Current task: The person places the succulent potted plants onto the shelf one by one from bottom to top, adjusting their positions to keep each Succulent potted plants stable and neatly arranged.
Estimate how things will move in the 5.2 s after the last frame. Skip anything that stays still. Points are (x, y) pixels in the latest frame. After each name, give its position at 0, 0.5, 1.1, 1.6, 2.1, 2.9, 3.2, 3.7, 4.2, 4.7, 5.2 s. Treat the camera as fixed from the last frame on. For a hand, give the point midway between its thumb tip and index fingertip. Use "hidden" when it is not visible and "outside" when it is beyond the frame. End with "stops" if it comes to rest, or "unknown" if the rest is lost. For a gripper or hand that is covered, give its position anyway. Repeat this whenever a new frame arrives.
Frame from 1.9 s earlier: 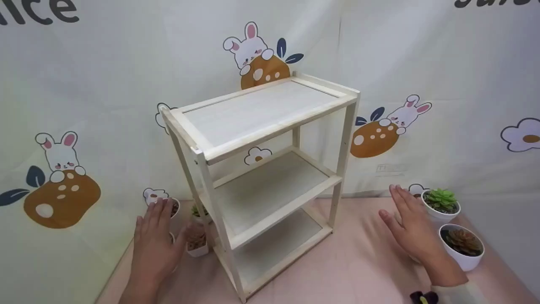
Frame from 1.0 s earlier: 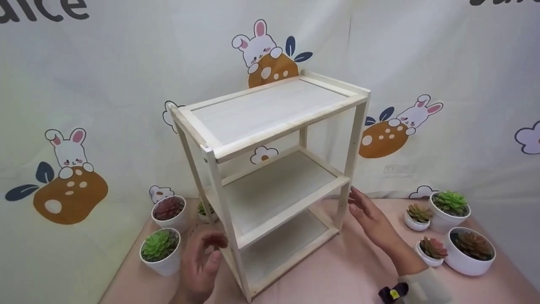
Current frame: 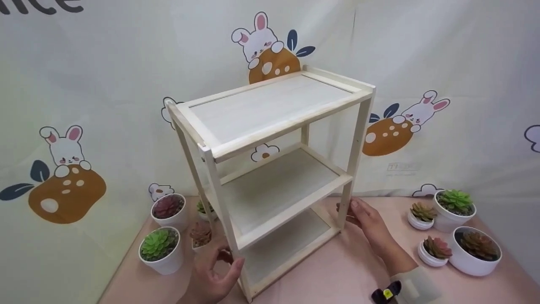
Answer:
three-tier wooden shelf: (278, 185) (278, 185) (281, 185) (287, 183) (300, 180) (317, 173) (320, 172) stops
left hand: (237, 254) (238, 255) (237, 253) (238, 243) (242, 232) (252, 226) (254, 222) (256, 216) stops
right hand: (344, 202) (341, 204) (344, 206) (352, 208) (362, 216) (379, 225) (381, 227) stops

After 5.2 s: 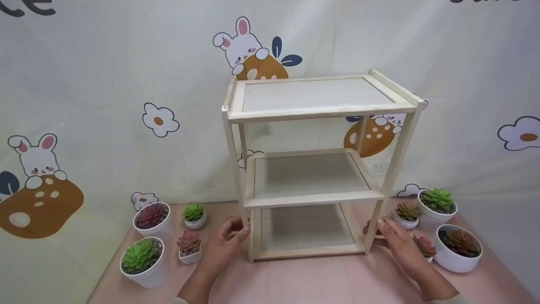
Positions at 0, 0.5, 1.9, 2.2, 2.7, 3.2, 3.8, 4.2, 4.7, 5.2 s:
right hand: (370, 224) (370, 224) (407, 217) (425, 222) (447, 226) (462, 229) (460, 238) (459, 243) stops

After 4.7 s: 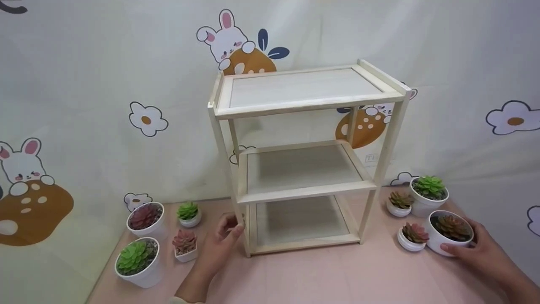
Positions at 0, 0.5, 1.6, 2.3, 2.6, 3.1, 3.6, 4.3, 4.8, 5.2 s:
wide round white pot with brown succulent: (449, 233) (449, 233) (451, 225) (444, 222) (437, 225) (423, 229) (411, 235) (392, 238) (370, 237) (352, 237)
right hand: (451, 231) (451, 231) (453, 225) (444, 223) (438, 224) (427, 229) (413, 235) (395, 239) (374, 236) (356, 236)

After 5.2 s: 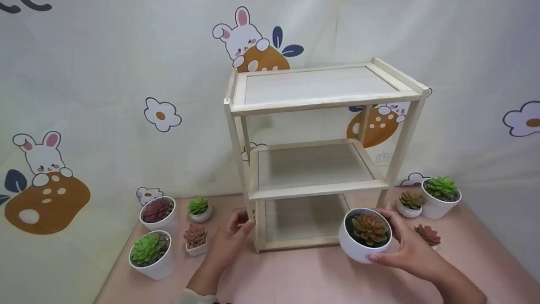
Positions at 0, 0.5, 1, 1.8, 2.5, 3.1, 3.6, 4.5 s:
wide round white pot with brown succulent: (365, 235) (341, 234) (317, 234) (300, 235) (298, 236) (295, 232) (291, 229) (285, 221)
right hand: (366, 235) (342, 232) (318, 234) (300, 235) (298, 236) (299, 234) (297, 230) (300, 233)

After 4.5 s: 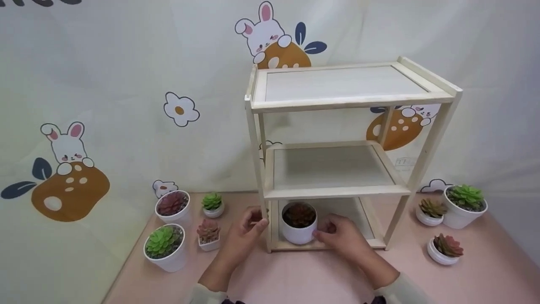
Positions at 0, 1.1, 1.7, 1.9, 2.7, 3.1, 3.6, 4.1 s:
right hand: (314, 235) (314, 235) (316, 237) (317, 236) (337, 231) (360, 223) (392, 227) (419, 223)

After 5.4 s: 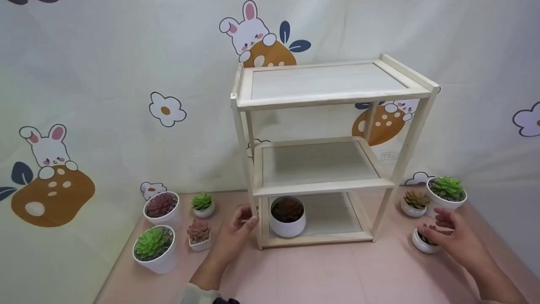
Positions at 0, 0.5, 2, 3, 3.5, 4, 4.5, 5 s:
small round white pot with pink-green succulent: (427, 239) (427, 239) (426, 236) (420, 234) (415, 232) (409, 232) (402, 230) (389, 232)
right hand: (424, 220) (421, 229) (420, 240) (410, 239) (412, 235) (403, 236) (397, 233) (386, 234)

